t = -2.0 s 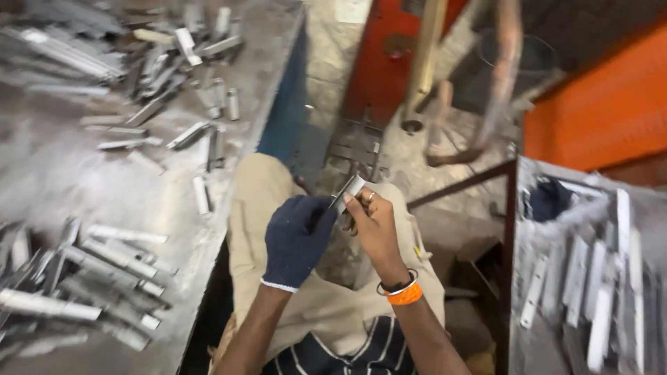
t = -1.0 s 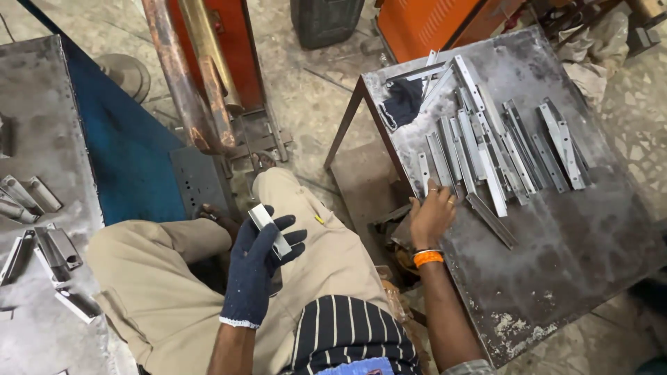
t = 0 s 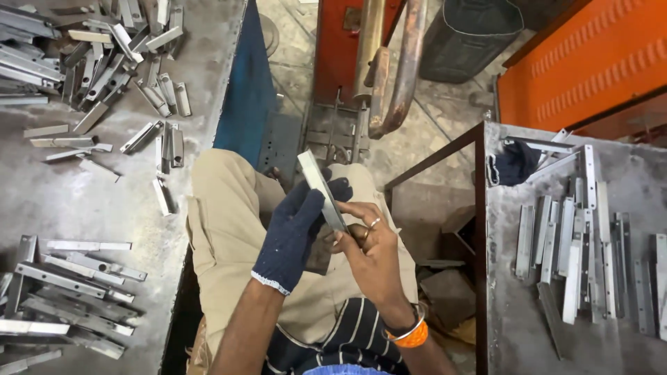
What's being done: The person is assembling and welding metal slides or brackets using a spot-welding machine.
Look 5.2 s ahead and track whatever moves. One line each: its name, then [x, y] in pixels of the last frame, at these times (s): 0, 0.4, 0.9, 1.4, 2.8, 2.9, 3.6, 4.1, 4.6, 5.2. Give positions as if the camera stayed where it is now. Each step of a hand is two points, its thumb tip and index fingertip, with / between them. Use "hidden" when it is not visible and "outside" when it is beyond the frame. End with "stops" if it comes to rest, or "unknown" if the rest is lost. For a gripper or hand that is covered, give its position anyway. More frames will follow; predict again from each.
long metal slide rail: [324, 195] [334, 186] [346, 188] [344, 188] [384, 177] [395, 168] [397, 178] [395, 107] [403, 118] [275, 153]
left hand: [315, 194]/[327, 177] [324, 195]/[337, 182] [337, 205]/[340, 189] [337, 193]/[356, 185] [377, 179]/[399, 185] [391, 168]/[413, 170] [394, 163]/[414, 171] [403, 171]/[386, 122] [413, 185]/[403, 138] [273, 164]/[289, 161]
right hand: [337, 234]/[336, 206] [340, 227]/[343, 209] [352, 227]/[355, 214] [351, 230]/[356, 211] [386, 216]/[392, 208] [397, 202]/[403, 198] [396, 219]/[407, 195] [392, 161]/[406, 130] [397, 180]/[411, 149] [294, 201]/[293, 182]

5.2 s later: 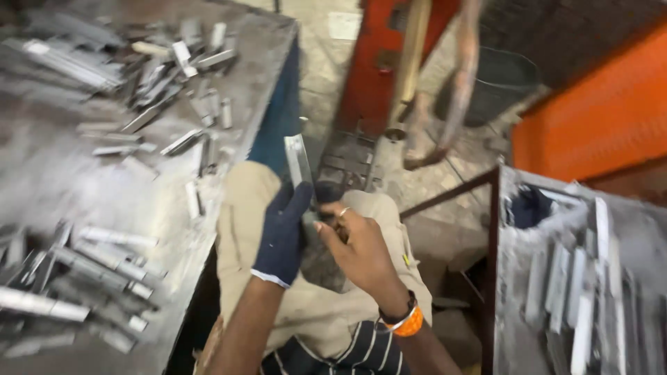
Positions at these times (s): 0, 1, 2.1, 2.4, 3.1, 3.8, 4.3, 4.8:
long metal slide rail: [301, 175] [95, 205] stops
short metal channel bracket: [194, 200] [188, 178] [416, 244] [431, 249] [376, 227] [373, 222] [389, 208] hidden
long metal slide rail: [539, 285] [539, 285] [564, 272] [550, 277] [431, 239] [420, 235] [388, 222] [389, 216]
left hand: [301, 187]/[317, 186] [193, 190]/[188, 197] [387, 219]/[406, 222] [408, 231]/[419, 230] [367, 214]/[375, 213] [361, 216]/[373, 207] [382, 221]/[395, 215] [380, 218]/[395, 207]
right hand: [320, 225]/[320, 207] [311, 230]/[309, 220] [556, 279]/[569, 279] [539, 298]/[555, 292] [464, 266]/[463, 255] [417, 247]/[416, 227] [388, 250]/[394, 227] [393, 249]/[396, 225]

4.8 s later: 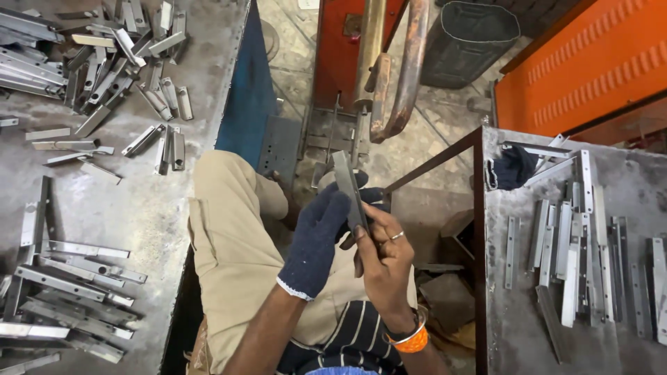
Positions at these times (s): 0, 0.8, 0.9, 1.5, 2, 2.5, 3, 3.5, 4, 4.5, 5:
long metal slide rail: [350, 196] [361, 199] [361, 199] [366, 202] [365, 208] [398, 187] [407, 174] [407, 157] [403, 117] [409, 147] [206, 191]
left hand: [341, 199]/[357, 186] [352, 206]/[364, 200] [352, 205]/[364, 199] [354, 201]/[371, 193] [351, 203]/[370, 194] [380, 185]/[405, 184] [389, 164]/[412, 163] [381, 157]/[387, 152] [395, 183]/[383, 134] [398, 212]/[387, 167] [216, 181]/[227, 173]
right hand: [359, 231]/[360, 205] [367, 234]/[374, 210] [367, 234]/[374, 210] [368, 237]/[375, 211] [366, 244]/[371, 212] [388, 224]/[393, 203] [396, 207]/[401, 186] [389, 211]/[408, 166] [383, 175]/[398, 143] [393, 206]/[408, 176] [267, 228]/[266, 208]

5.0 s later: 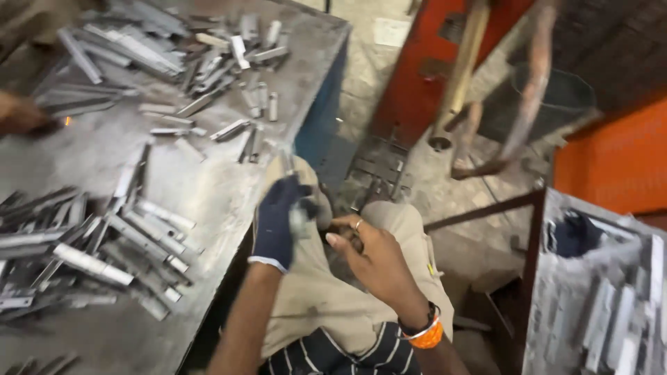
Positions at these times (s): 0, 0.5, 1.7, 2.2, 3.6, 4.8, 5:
short metal channel bracket: [246, 147] [246, 147] [368, 206] [428, 256] [381, 239] hidden hidden
long metal slide rail: [562, 335] [562, 335] [562, 335] [562, 335] [442, 255] [413, 226] [418, 226]
left hand: [291, 184]/[301, 179] [173, 209]/[156, 203] [351, 218]/[348, 209] [443, 274]/[445, 248] [391, 240]/[397, 241] [405, 231]/[414, 215] [408, 233]/[411, 218]
right hand: [332, 239]/[334, 221] [315, 240]/[314, 225] [374, 204]/[369, 197] [479, 247]/[475, 244] [419, 258]/[417, 245] [411, 263]/[420, 238] [416, 264]/[426, 241]

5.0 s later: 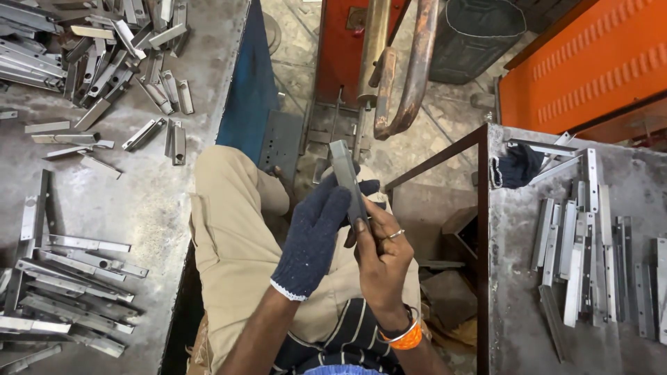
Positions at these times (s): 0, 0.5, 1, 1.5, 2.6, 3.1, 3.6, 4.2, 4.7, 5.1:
long metal slide rail: [349, 185] [356, 187] [354, 187] [354, 192] [397, 189] [397, 182] [397, 169] [400, 175] [401, 176] [398, 166]
left hand: [342, 195]/[346, 179] [348, 200]/[349, 183] [346, 194]/[363, 190] [345, 189]/[365, 188] [388, 195]/[396, 194] [392, 182]/[411, 182] [389, 173]/[398, 183] [394, 170]/[413, 170] [392, 179]/[409, 186] [392, 163]/[412, 162]
right hand: [360, 224]/[365, 198] [366, 224]/[372, 199] [364, 223]/[368, 197] [359, 234]/[366, 198] [397, 227]/[404, 206] [396, 220]/[402, 198] [397, 208]/[404, 187] [400, 217]/[410, 184] [400, 219]/[411, 189] [400, 202]/[404, 181]

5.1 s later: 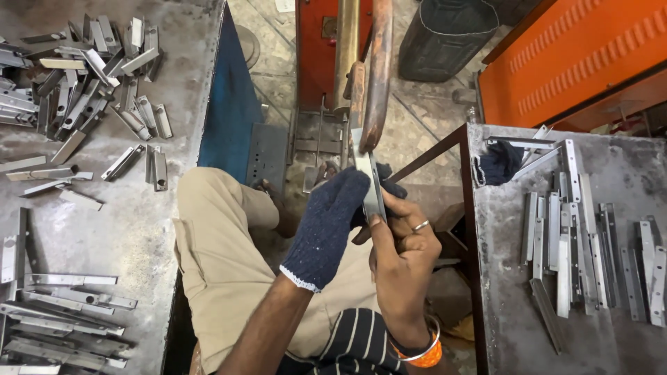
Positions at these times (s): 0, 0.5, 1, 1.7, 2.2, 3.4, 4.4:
long metal slide rail: [369, 181] [372, 180] [368, 125] [371, 149] [193, 197] hidden hidden
short metal channel bracket: [160, 171] [160, 171] [160, 171] [160, 171] [160, 171] [149, 217] [323, 208]
left hand: [361, 179]/[383, 176] [362, 169]/[384, 168] [375, 186]/[352, 137] [376, 218]/[355, 170] [211, 197]/[218, 194] [177, 224]/[165, 223] [322, 214]/[308, 188]
right hand: [374, 217]/[376, 195] [371, 227]/[383, 180] [366, 181]/[376, 143] [367, 206]/[380, 168] [246, 242]/[249, 222] [248, 246]/[244, 230] [330, 206]/[331, 215]

